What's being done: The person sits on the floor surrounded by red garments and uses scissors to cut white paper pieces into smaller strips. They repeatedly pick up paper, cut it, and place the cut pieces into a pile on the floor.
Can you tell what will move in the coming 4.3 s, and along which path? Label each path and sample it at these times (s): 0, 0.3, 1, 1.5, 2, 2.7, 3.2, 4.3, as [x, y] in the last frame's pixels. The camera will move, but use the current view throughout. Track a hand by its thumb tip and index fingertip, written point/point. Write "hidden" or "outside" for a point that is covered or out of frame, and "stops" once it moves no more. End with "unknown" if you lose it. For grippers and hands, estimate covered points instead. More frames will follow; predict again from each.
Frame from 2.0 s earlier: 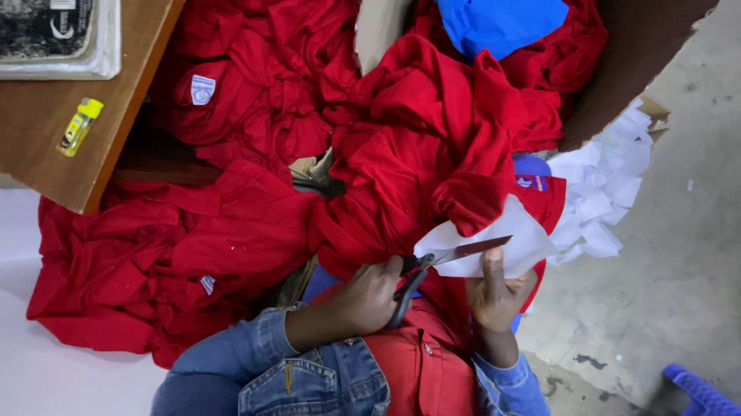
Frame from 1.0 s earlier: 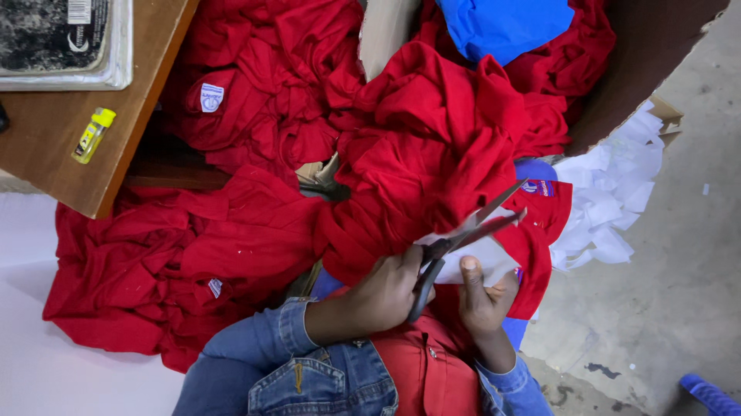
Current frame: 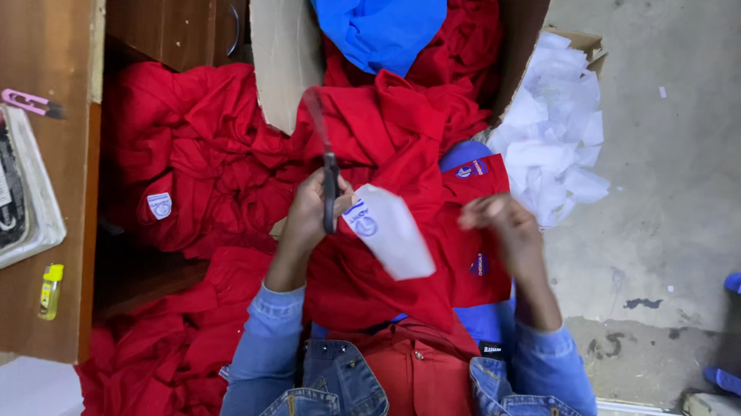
black-handled scissors: [328, 162] [310, 212] [360, 197] [381, 214] [361, 312] [367, 299] [373, 293] [347, 300]
red polo shirt: [376, 162] [360, 178] [365, 179] [364, 187] [369, 197] [366, 201] [359, 198] [372, 203]
white backing paper piece: [390, 231] [416, 233] [431, 213] [443, 235] [444, 230] [434, 239] [425, 248] [475, 238]
left hand: [357, 201]/[346, 187] [370, 235]/[353, 229] [399, 240]/[388, 223] [410, 264]/[396, 244] [347, 344]/[342, 340] [351, 338]/[345, 330] [362, 330]/[345, 328] [318, 331]/[313, 324]
right hand: [488, 205]/[473, 205] [446, 215]/[459, 204] [440, 201]/[458, 181] [412, 251]/[424, 262] [434, 242]/[447, 264] [424, 253]/[436, 269] [411, 270]/[415, 283] [450, 258]/[454, 275]

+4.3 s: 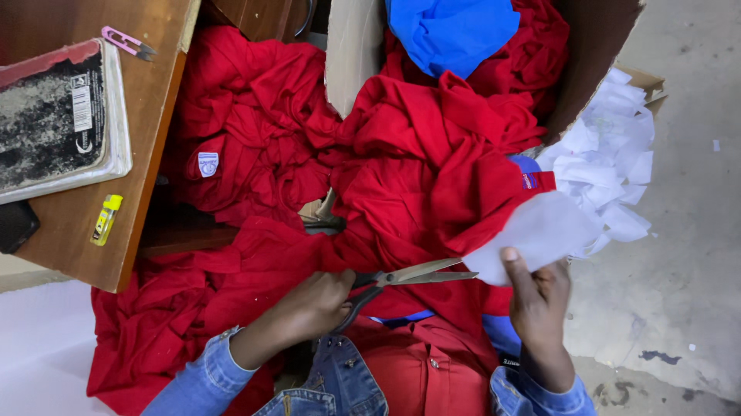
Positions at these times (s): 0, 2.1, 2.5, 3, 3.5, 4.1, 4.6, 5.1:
black-handled scissors: [384, 278] [426, 166] [479, 127] outside [34, 361] [437, 233] [424, 267] [364, 203]
red polo shirt: [434, 185] [434, 198] [439, 187] [218, 261] [191, 310] [196, 316] stops
red polo shirt: [475, 298] [475, 298] [475, 298] [475, 298] [475, 298] [405, 246] [434, 238] [454, 253]
white backing paper piece: [535, 235] [557, 229] [576, 185] hidden hidden hidden hidden hidden
white backing paper piece: hidden hidden hidden hidden hidden hidden [414, 319] [431, 297]
left hand: [352, 302]/[348, 295] [439, 208]/[413, 183] [451, 156]/[447, 135] [165, 283]/[143, 262] [28, 362]/[7, 363] [460, 307]/[445, 257] [415, 316]/[416, 291] [401, 255]/[393, 242]
right hand: [506, 250]/[505, 269] [546, 240]/[543, 225] [559, 176]/[579, 167] [477, 199]/[479, 186] [537, 207]/[551, 222] [499, 263]/[500, 240] [430, 262]/[430, 262] [454, 304]/[447, 287]

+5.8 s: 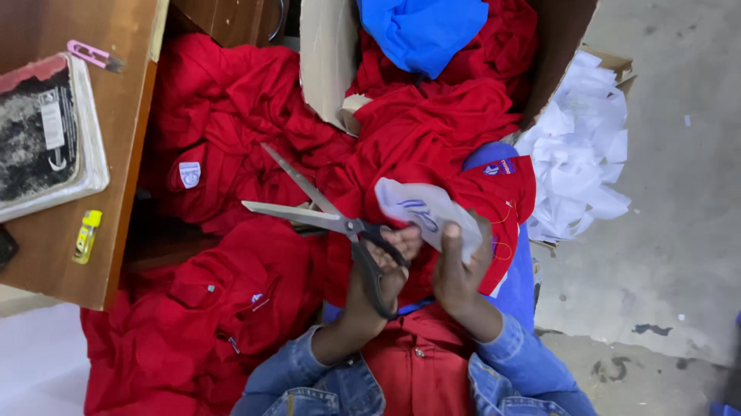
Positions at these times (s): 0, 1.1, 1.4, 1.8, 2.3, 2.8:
black-handled scissors: [351, 226] [371, 206] [369, 206] [384, 193] [362, 152] [384, 297]
red polo shirt: [417, 208] [414, 212] [409, 213] [407, 211] [412, 196] [402, 190]
white backing paper piece: [428, 214] [419, 211] [426, 214] [442, 218] [465, 195] [485, 173]
left hand: [409, 272]/[401, 254] [392, 236]/[380, 220] [397, 238]/[382, 229] [420, 236]/[414, 215] [393, 180]/[386, 164] [357, 333]/[355, 323]
right hand: [448, 230]/[447, 224] [435, 245]/[438, 232] [436, 256]/[442, 238] [428, 234]/[431, 233] [463, 194]/[459, 189] [491, 174]/[483, 157]

